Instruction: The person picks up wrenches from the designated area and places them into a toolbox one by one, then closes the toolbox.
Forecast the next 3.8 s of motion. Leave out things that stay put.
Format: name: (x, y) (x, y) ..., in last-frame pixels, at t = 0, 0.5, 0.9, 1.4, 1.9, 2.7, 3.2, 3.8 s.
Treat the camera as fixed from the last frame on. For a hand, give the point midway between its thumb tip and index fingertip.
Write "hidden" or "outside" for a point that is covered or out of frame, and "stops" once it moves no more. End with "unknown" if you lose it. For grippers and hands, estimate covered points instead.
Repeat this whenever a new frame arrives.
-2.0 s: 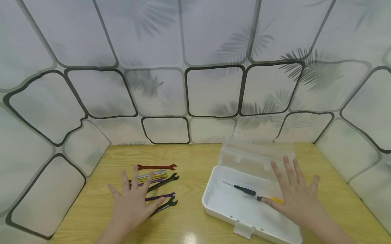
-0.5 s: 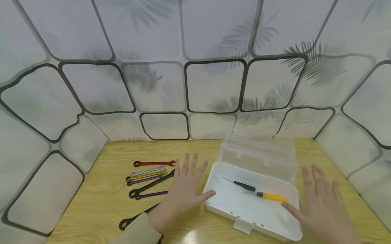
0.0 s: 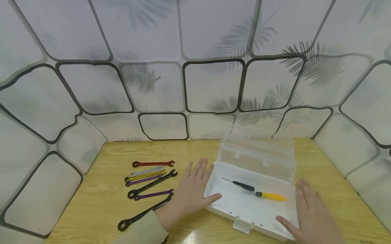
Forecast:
white plastic toolbox with clear lid: (251, 189) (251, 189) (250, 188) (244, 183) (240, 180) stops
left hand: (217, 178) (218, 180) (217, 181) (212, 185) unknown
right hand: (285, 198) (284, 200) (282, 197) (275, 188) (271, 180) (272, 180) (274, 186) (272, 188)

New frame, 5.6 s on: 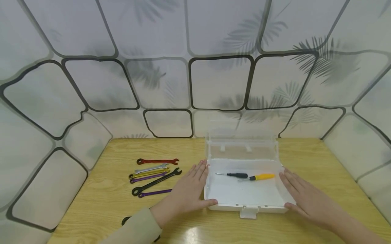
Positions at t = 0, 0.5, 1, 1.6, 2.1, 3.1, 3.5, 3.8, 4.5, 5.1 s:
red wrench: (158, 161) (158, 161) (158, 161) (158, 161) (158, 161) (161, 160) (161, 160) (161, 159) (163, 160) (166, 155)
left hand: (213, 183) (206, 176) (189, 162) (168, 152) (160, 151) (159, 160) (159, 161) (160, 161) (160, 162) (162, 157)

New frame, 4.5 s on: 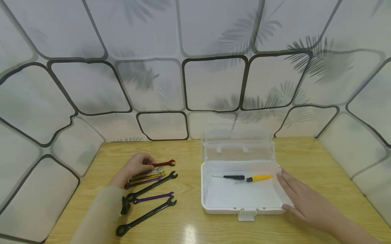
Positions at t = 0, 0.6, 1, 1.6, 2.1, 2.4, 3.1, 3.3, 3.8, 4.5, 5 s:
red wrench: (157, 165) (161, 159) (168, 156) (185, 153) (206, 155) (220, 156) (244, 158) (246, 160) (246, 165) (242, 166) (238, 166)
left hand: (155, 166) (157, 161) (163, 158) (179, 155) (199, 156) (212, 157) (235, 158) (239, 160) (239, 164) (237, 164) (231, 160)

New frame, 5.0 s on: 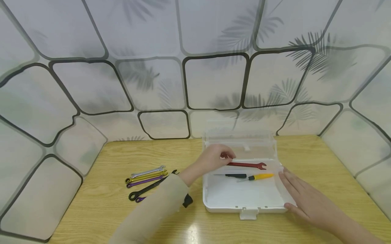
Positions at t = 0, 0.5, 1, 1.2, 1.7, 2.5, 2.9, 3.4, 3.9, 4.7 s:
left hand: (233, 159) (227, 157) (213, 152) (206, 149) (187, 146) (162, 155) (156, 159) (150, 164) (152, 170) (152, 171)

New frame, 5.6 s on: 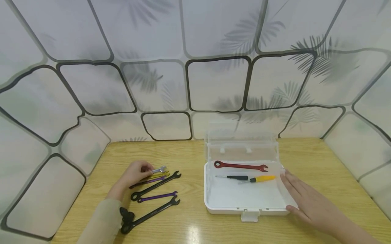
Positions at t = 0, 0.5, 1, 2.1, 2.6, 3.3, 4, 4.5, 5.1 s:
silver wrench: (155, 171) (155, 169) (157, 164) (185, 160) (204, 159) (225, 158) (244, 160) (244, 167) (243, 168)
left hand: (154, 172) (154, 170) (156, 165) (184, 159) (202, 159) (223, 159) (240, 160) (241, 167) (239, 167)

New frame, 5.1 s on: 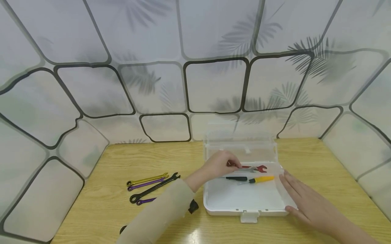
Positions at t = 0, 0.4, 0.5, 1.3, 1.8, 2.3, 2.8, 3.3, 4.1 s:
left hand: (238, 168) (234, 164) (233, 164) (223, 162) (209, 158) (192, 160) (176, 159) (165, 166) (155, 173)

